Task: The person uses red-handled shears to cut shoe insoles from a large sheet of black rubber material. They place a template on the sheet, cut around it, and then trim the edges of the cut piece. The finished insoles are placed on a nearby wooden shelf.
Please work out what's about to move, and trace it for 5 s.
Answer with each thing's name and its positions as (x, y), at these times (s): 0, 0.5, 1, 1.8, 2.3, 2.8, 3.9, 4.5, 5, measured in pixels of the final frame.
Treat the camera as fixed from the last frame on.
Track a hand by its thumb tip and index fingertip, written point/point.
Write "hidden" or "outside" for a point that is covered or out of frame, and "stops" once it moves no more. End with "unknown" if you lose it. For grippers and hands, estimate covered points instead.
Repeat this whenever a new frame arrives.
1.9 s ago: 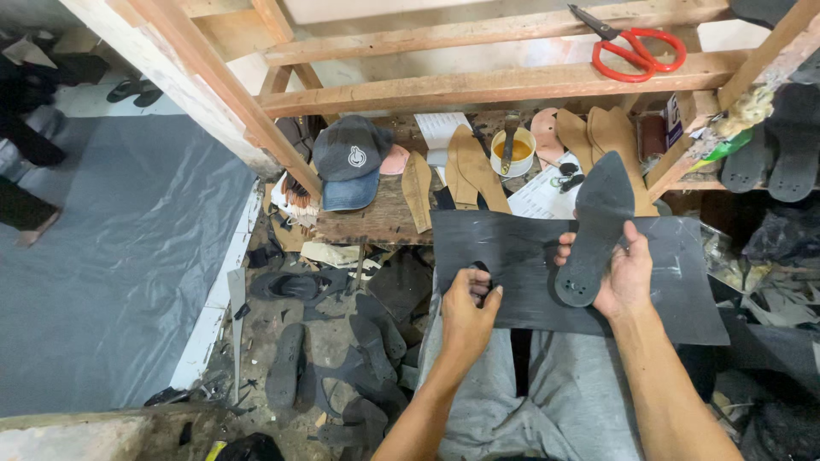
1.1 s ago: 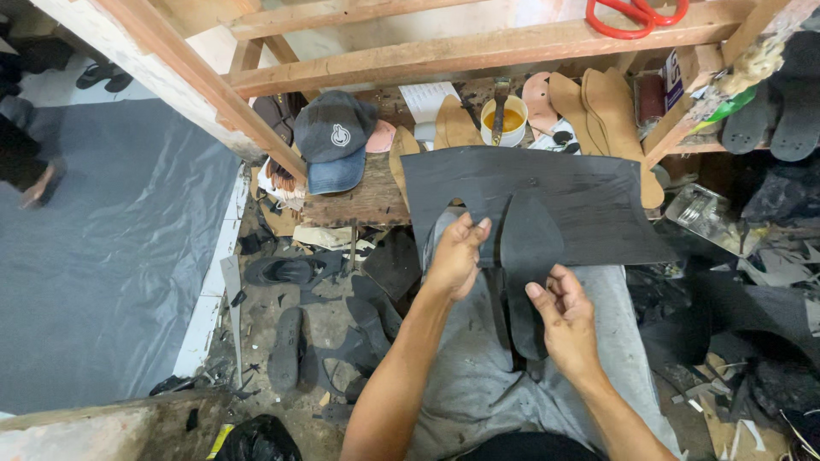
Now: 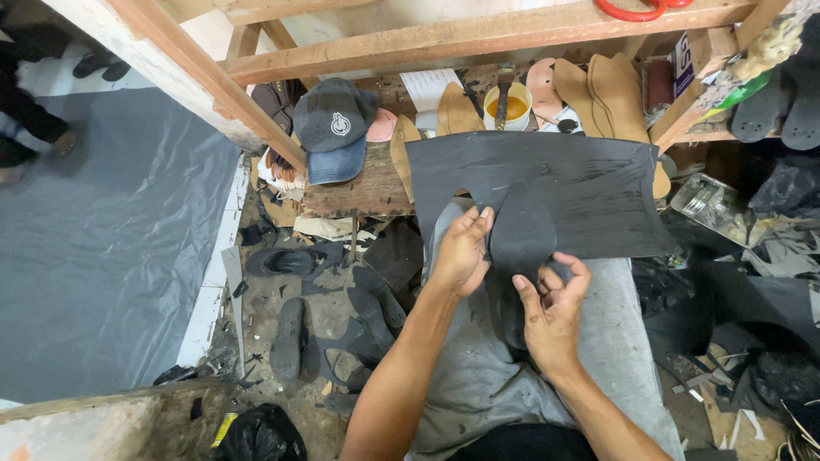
large black rubber sheet: (541, 192) (540, 192) (539, 192) (537, 192) (536, 193) (538, 203) (527, 189) (540, 194) (524, 178)
black pointed insole: (521, 260) (521, 261) (520, 262) (519, 262) (515, 263) (504, 269) (487, 266) (502, 273) (494, 250)
red-handled shears: (638, 5) (638, 5) (638, 5) (638, 5) (638, 5) (638, 5) (638, 5) outside (554, 340)
left hand: (487, 214)/(502, 211) (490, 210)/(504, 210) (487, 213)/(501, 208) (488, 212)/(500, 203) (486, 212)/(501, 206) (510, 237)/(508, 218) (480, 241)/(486, 242) (502, 238)/(505, 226) (490, 211)/(486, 196)
right hand: (518, 281)/(555, 255) (517, 279)/(553, 259) (517, 280)/(551, 260) (516, 280)/(548, 275) (512, 280)/(544, 275) (535, 261)/(536, 258) (573, 263)/(562, 271) outside (549, 335)/(546, 353)

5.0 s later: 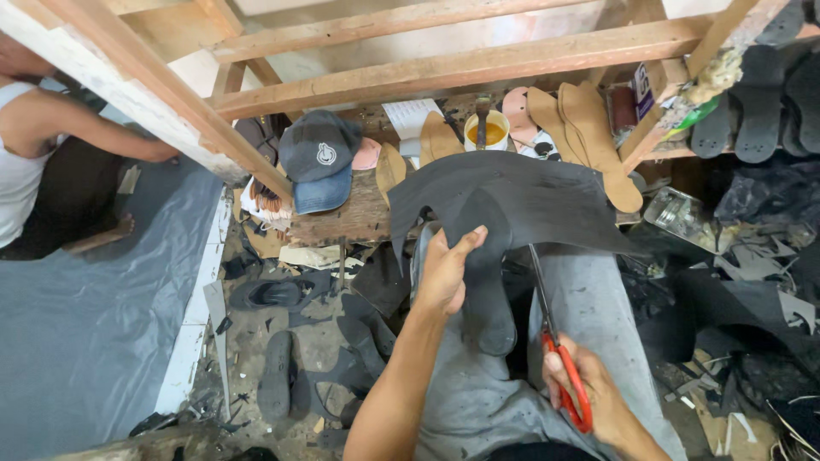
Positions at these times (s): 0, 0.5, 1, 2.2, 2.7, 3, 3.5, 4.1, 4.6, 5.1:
large black rubber sheet: (510, 199) (530, 185) (529, 203) (543, 196) (543, 207) (541, 212) (537, 209) (570, 215) (558, 228) (547, 225)
black pointed insole: (486, 269) (494, 260) (498, 270) (512, 268) (496, 272) (483, 269) (467, 265) (470, 241) (448, 235) (436, 216)
red-handled shears: (556, 352) (553, 326) (548, 341) (568, 305) (559, 299) (557, 293) (551, 286) (577, 270) (575, 276) (551, 271)
left hand: (480, 231)/(475, 218) (491, 227)/(484, 210) (472, 222)/(476, 219) (511, 243)/(504, 219) (504, 241)/(502, 223) (491, 233)/(492, 220) (483, 240)/(482, 221) (479, 234)/(472, 197) (460, 239)/(460, 226) (444, 224)/(447, 211)
right hand: (546, 350)/(544, 368) (547, 314)/(530, 348) (531, 338)/(535, 345) (556, 294)/(536, 322) (551, 289)/(537, 324) (547, 284)/(542, 322) (558, 264)/(519, 308) (571, 248)/(565, 296) (569, 263)/(574, 305) (547, 262)/(560, 299)

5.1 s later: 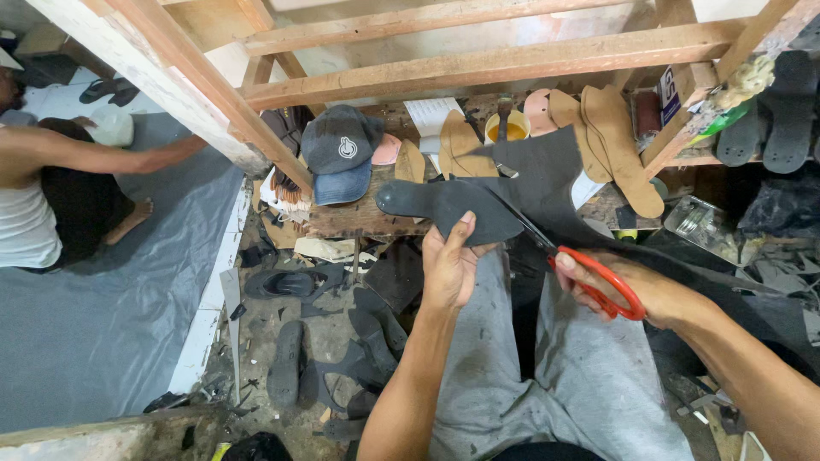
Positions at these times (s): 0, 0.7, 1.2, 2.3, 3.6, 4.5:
large black rubber sheet: (570, 211) (590, 240) stops
black pointed insole: (455, 209) (438, 205) (429, 194) (471, 240) (492, 270) (484, 209)
red-handled shears: (570, 262) (539, 246) (530, 236) (529, 215) (545, 219) (567, 257)
left hand: (463, 217)/(466, 205) (456, 220)/(458, 210) (451, 223)/(453, 207) (457, 224)/(483, 208) (469, 212)/(486, 190) (492, 244)/(491, 196)
right hand: (564, 258)/(575, 297) (532, 241)/(551, 273) (521, 234)/(546, 264) (500, 236)/(505, 236) (508, 242)/(522, 230) (545, 288)/(580, 260)

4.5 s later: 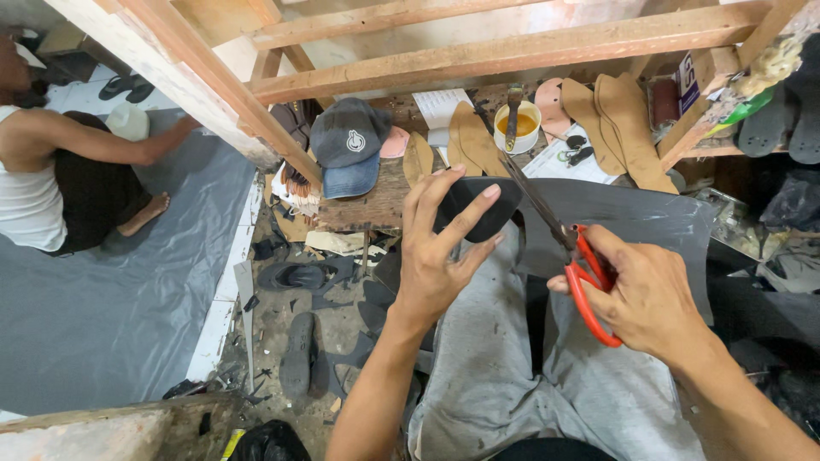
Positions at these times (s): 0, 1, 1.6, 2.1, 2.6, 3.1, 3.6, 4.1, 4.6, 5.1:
large black rubber sheet: (615, 230) (615, 230) (615, 230) (615, 230) (615, 230) (615, 230) (564, 232) (565, 250) (561, 245) (552, 234)
black pointed insole: (477, 209) (412, 232) (442, 220) (350, 250) (344, 357) (350, 329) stops
red-handled shears: (574, 254) (624, 29) (663, 9) stops
left hand: (497, 239)/(495, 192) (369, 189)/(416, 164) (407, 176)/(456, 167) (379, 264)/(378, 257) (360, 352)/(355, 353) (405, 332)/(402, 322) (504, 258)/(505, 243) (530, 269)/(518, 236) (519, 269)/(499, 234) (511, 245)/(521, 224)
right hand: (551, 284)/(588, 256) (616, 53)/(646, 37) (485, 124)/(485, 113) (485, 155)/(474, 141) (573, 180)/(565, 179) (579, 193)/(579, 189) (564, 225)/(581, 185) (564, 217)/(575, 181) outside outside

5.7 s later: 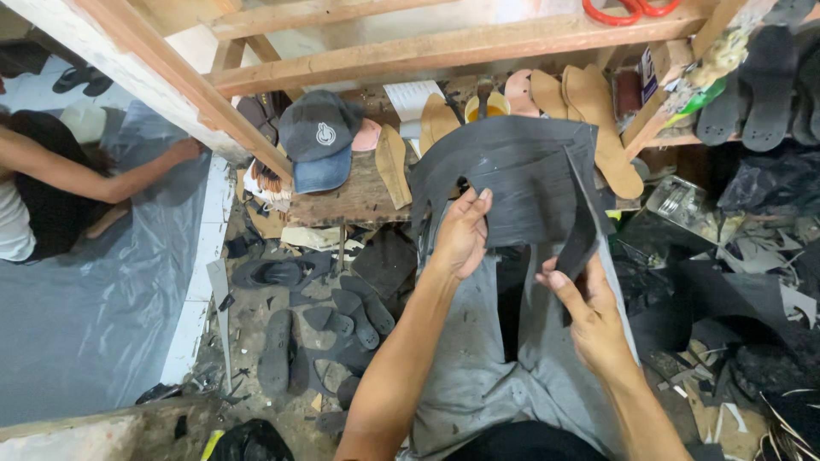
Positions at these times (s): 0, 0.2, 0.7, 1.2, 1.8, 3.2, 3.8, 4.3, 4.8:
large black rubber sheet: (512, 177) (517, 177) (513, 176) (510, 170) (511, 171) (526, 184) (489, 182) (489, 180) (460, 184)
black pointed insole: (580, 224) (562, 236) (518, 244) (517, 244) (514, 242) (505, 259) (471, 271) (466, 282) (456, 272)
red-handled shears: (628, 6) (628, 6) (628, 6) (628, 6) (628, 6) (628, 6) (628, 6) (628, 6) outside
left hand: (487, 193)/(498, 179) (487, 201)/(497, 185) (473, 205)/(479, 189) (470, 203)/(475, 185) (466, 203)/(468, 187) (502, 233)/(500, 216) (452, 230)/(459, 232) (456, 245)/(458, 242) (442, 237)/(437, 223)
right hand: (555, 275)/(560, 250) (519, 285)/(556, 265) (487, 285)/(529, 263) (486, 283)/(528, 262) (483, 281)/(528, 259) (522, 252)/(524, 248) (528, 244)/(508, 254) (509, 261)/(519, 290) outside

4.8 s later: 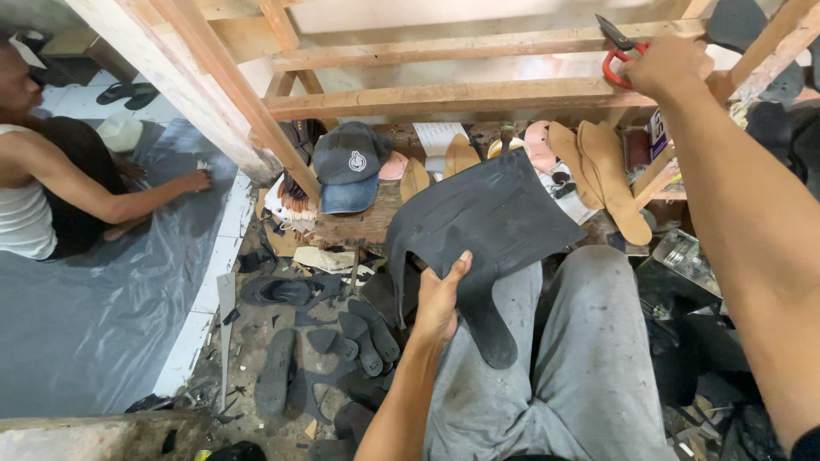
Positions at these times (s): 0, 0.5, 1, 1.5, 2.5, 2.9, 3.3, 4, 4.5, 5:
large black rubber sheet: (484, 215) (508, 162) (524, 163) (525, 165) (539, 173) (549, 169) (522, 174) (556, 188) (557, 181) (571, 194)
black pointed insole: (477, 295) (491, 262) (531, 251) (504, 247) (511, 254) (506, 247) (490, 237) (514, 262) (507, 253) (495, 246)
red-handled shears: (623, 58) (626, 229) (555, 320) (563, 299) (567, 283) (564, 289) (569, 304) (572, 273) (593, 272) (606, 293)
left hand: (467, 260)/(462, 248) (460, 208)/(469, 202) (488, 201)/(500, 198) (485, 200)/(487, 196) (502, 215)/(497, 203) (506, 211)/(501, 199) (495, 205)/(492, 196) (525, 230)/(527, 225) (532, 238)/(528, 229) (532, 268)/(527, 270)
right hand: (621, 62)/(645, 52) (596, 235)/(601, 252) (536, 297)/(542, 310) (565, 295)/(552, 319) (558, 281)/(560, 306) (563, 283)/(566, 318) (586, 287)/(543, 327) (573, 266)/(551, 297) (588, 265)/(575, 298) (597, 289)/(606, 323)

